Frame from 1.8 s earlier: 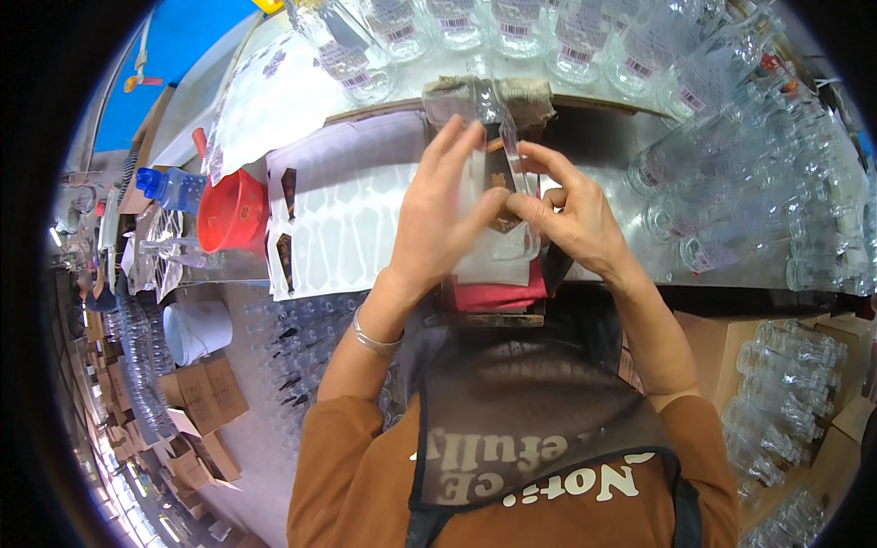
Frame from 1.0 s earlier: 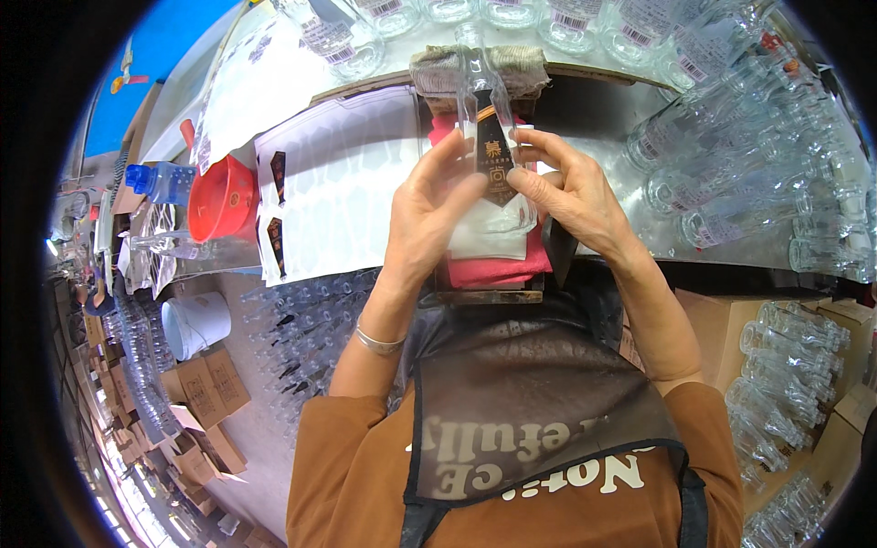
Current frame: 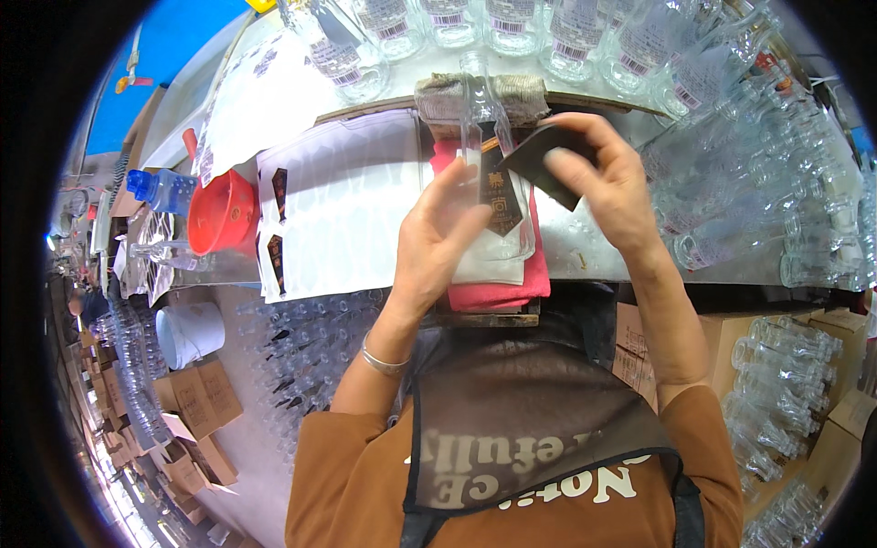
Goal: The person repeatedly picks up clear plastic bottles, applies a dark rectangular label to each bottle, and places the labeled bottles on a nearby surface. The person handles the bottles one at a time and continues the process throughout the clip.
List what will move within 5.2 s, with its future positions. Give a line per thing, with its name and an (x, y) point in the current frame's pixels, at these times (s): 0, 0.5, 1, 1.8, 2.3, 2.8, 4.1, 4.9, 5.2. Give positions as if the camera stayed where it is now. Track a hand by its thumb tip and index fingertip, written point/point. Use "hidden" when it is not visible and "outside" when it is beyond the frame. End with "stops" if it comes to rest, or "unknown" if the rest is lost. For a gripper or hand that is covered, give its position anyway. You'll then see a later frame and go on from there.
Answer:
black scraper card: (544, 164) (546, 175) (548, 184) (554, 186) (556, 132) (510, 81) (491, 110) (501, 207) (535, 259)
dark tie-shaped label: (499, 189) (497, 188) (497, 182) (499, 184) (500, 184) (499, 187) (499, 188) (492, 164) (492, 164)
left hand: (486, 212)/(462, 163) (470, 204)/(454, 163) (471, 113)/(478, 130) (486, 105)/(481, 149) (486, 119)/(484, 138) (497, 127)/(481, 132) (441, 116)/(482, 124) (398, 152)/(418, 145) (407, 173)/(413, 155)
right hand: (553, 149)/(542, 128) (514, 152)/(497, 133) (518, 107)/(514, 137) (529, 98)/(507, 140) (569, 104)/(555, 97) (518, 75)/(507, 52) (504, 92)/(482, 70) (517, 196)/(498, 180) (552, 263)/(536, 244)

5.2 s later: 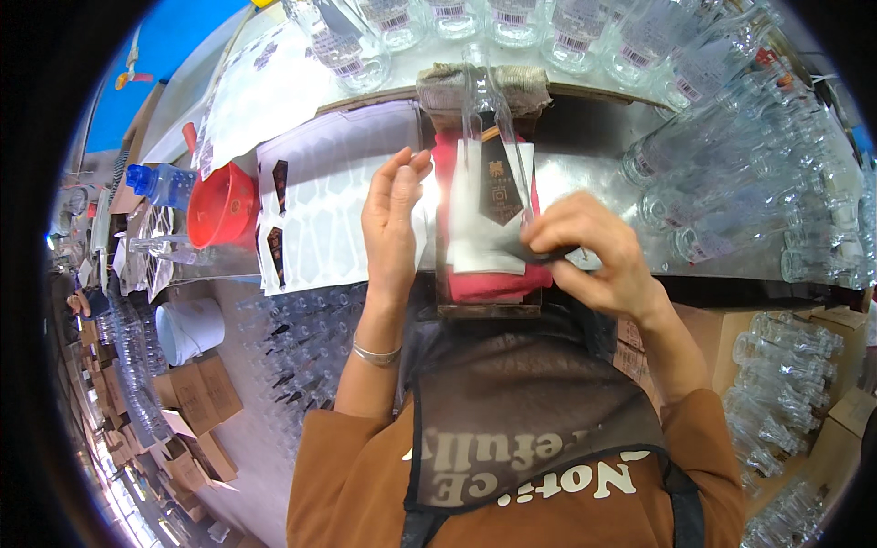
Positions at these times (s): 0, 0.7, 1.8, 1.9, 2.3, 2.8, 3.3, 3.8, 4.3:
black scraper card: (534, 249) (551, 262) (548, 261) (549, 261) (550, 261) (520, 78) (477, 232) (546, 108) (552, 258)
left hand: (406, 166)/(412, 148) (484, 192)/(454, 148) (467, 124)/(470, 119) (467, 112)/(476, 120) (463, 111)/(480, 122) (429, 129)/(446, 120) (421, 140)/(432, 131) (430, 164)/(429, 141) (481, 222)/(430, 162)
right hand: (552, 254)/(535, 234) (514, 199)/(522, 184) (512, 203)/(520, 186) (513, 203)/(520, 190) (519, 198)/(520, 188) (529, 67)/(513, 36) (489, 228)/(464, 218) (529, 121)/(515, 100) (567, 262)/(543, 243)

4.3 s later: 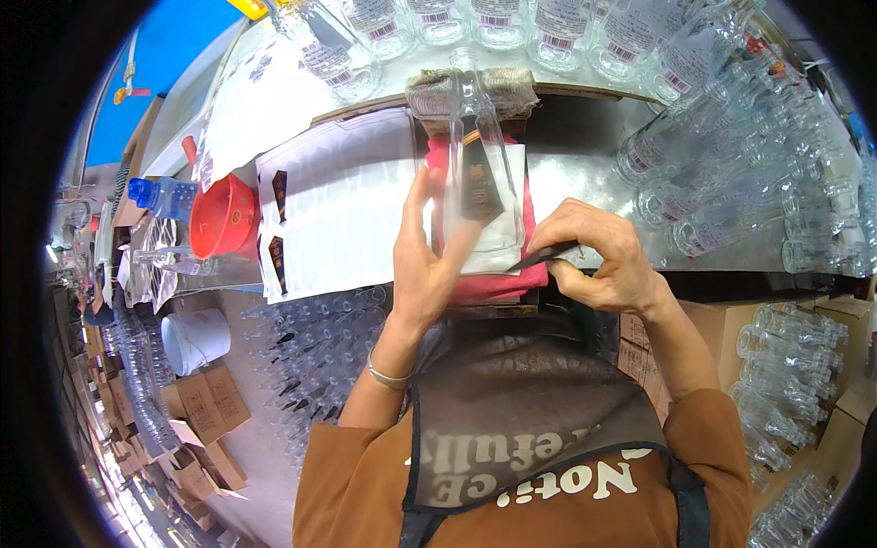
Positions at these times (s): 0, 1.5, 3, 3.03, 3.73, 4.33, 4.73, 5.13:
clear bottle: (478, 167) (486, 167) (489, 158) (489, 158) (489, 158) (482, 149) (485, 158) (485, 158)
black scraper card: (545, 255) (566, 254) hidden hidden hidden hidden hidden hidden
clear barcode label: hidden hidden (297, 74) (297, 74) (313, 108) (401, 137) (492, 178) (490, 172)
left hand: (475, 222)/(424, 165) (506, 235)/(427, 150) (315, 100)/(293, 95) (318, 97)/(296, 91) (323, 123)/(317, 108) (516, 244)/(504, 168) (492, 201)/(491, 142) (476, 186)/(469, 130)
right hand: (561, 258)/(536, 240) (531, 181)/(505, 202) (571, 222)/(571, 200) (569, 223)/(569, 200) (530, 259)/(533, 194) (520, 244)/(521, 189) (532, 240)/(525, 188) (513, 178)/(507, 159)

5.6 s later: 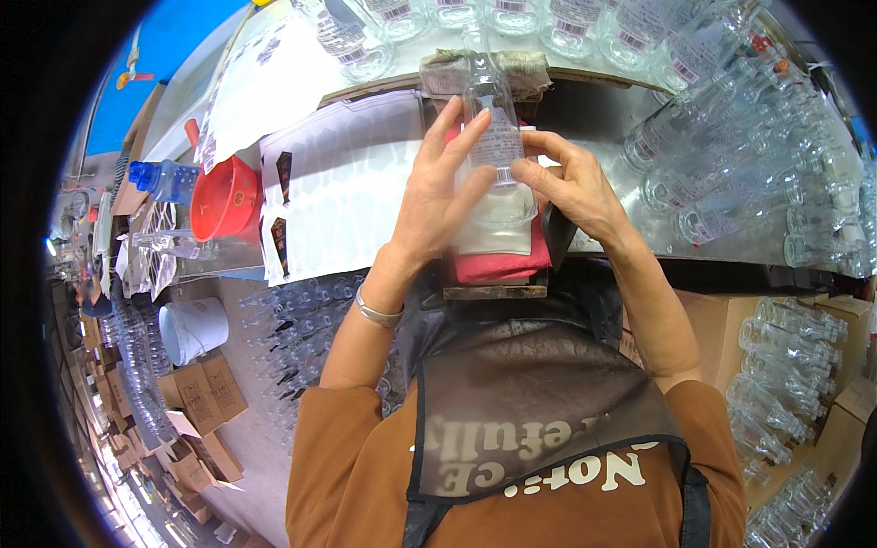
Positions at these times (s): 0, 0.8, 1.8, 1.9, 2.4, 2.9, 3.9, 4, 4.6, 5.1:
clear bottle: (495, 141) (497, 145) (498, 124) (506, 142) (487, 150) (495, 146) (523, 163) (548, 192) (763, 231) (765, 218)
black scraper card: (559, 230) (583, 161) (466, 215) (522, 58) (515, 229) (521, 91) (593, 177) (639, 191) (782, 260) (808, 156)
clear barcode label: (500, 153) (504, 155) (505, 130) (511, 152) (486, 161) (497, 156) hidden hidden (749, 233) (742, 226)
left hand: (490, 174)/(486, 116) (493, 174)/(488, 118) (507, 227)/(423, 142) (504, 230)/(429, 142) (483, 234)/(443, 152) (499, 232)/(440, 148) (540, 195)/(488, 110) (558, 224)/(509, 122) (559, 217)/(552, 150) (557, 208)/(555, 148)
right hand: (514, 168)/(515, 143) (594, 129)/(575, 124) (481, 188)/(476, 175) (503, 112)/(499, 92) (537, 226)/(525, 200) (529, 102)/(518, 82) (542, 96)/(549, 63) (593, 158)/(593, 124) (796, 205)/(801, 207) (819, 118)/(824, 115)

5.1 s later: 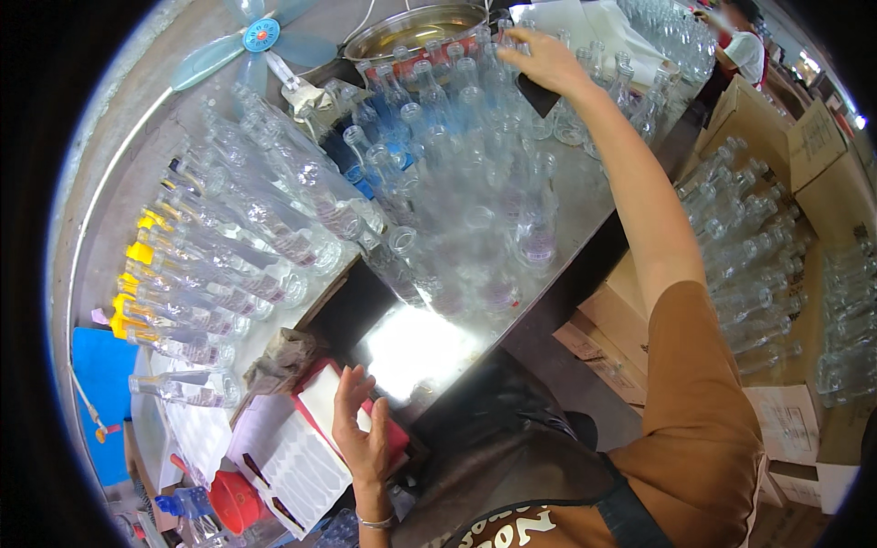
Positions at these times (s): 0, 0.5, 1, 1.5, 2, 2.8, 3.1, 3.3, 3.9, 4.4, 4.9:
clear bottle: (529, 99) (623, 168) (321, 394) (316, 394) (325, 395) stops
black scraper card: (537, 96) (649, 195) (345, 366) (407, 419) (416, 431) (439, 388) (451, 390) (446, 393) (443, 399) (386, 413) (383, 418)
dark tie-shaped label: (254, 467) (254, 467) (254, 467) (254, 467) (254, 467) (285, 482) (306, 482) (310, 483) (287, 413) (313, 417) (312, 415)
left hand: (382, 400)/(348, 366) (376, 414)/(355, 387) (325, 416)/(309, 380) (319, 433)/(296, 407) (342, 424)/(308, 405) (315, 479)/(283, 480) (363, 477)/(324, 464) (351, 492)/(331, 481) (325, 421)/(315, 411) (318, 403)/(290, 377) (317, 399)/(283, 374)
right hand: (504, 57)/(512, 41) (624, 122)/(633, 101) (279, 343)/(271, 315) (351, 398)/(343, 376) (365, 406)/(351, 381) (397, 368)/(389, 360) (405, 365)/(399, 358) (401, 366)/(395, 360) (394, 370)/(388, 362) (332, 399)/(323, 365) (328, 404)/(321, 368)

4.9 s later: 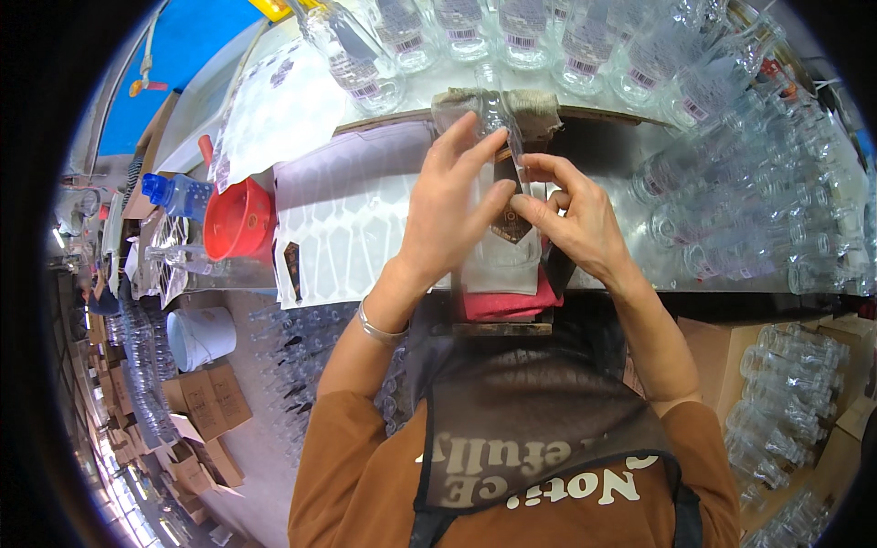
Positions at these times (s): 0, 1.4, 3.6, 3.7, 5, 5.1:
black scraper card: (558, 266) (564, 282) (559, 203) (559, 204) (568, 188) (567, 183)
left hand: (505, 186)/(498, 130) (494, 209)/(472, 162) (492, 120)/(479, 135) (486, 118)/(479, 136) (493, 118)/(481, 134) (494, 118)/(482, 135)
right hand: (519, 203)/(529, 162) (522, 215)/(525, 182) (523, 125)/(518, 158) (514, 122)/(513, 160) (575, 126)/(544, 146) (571, 143)/(554, 138)

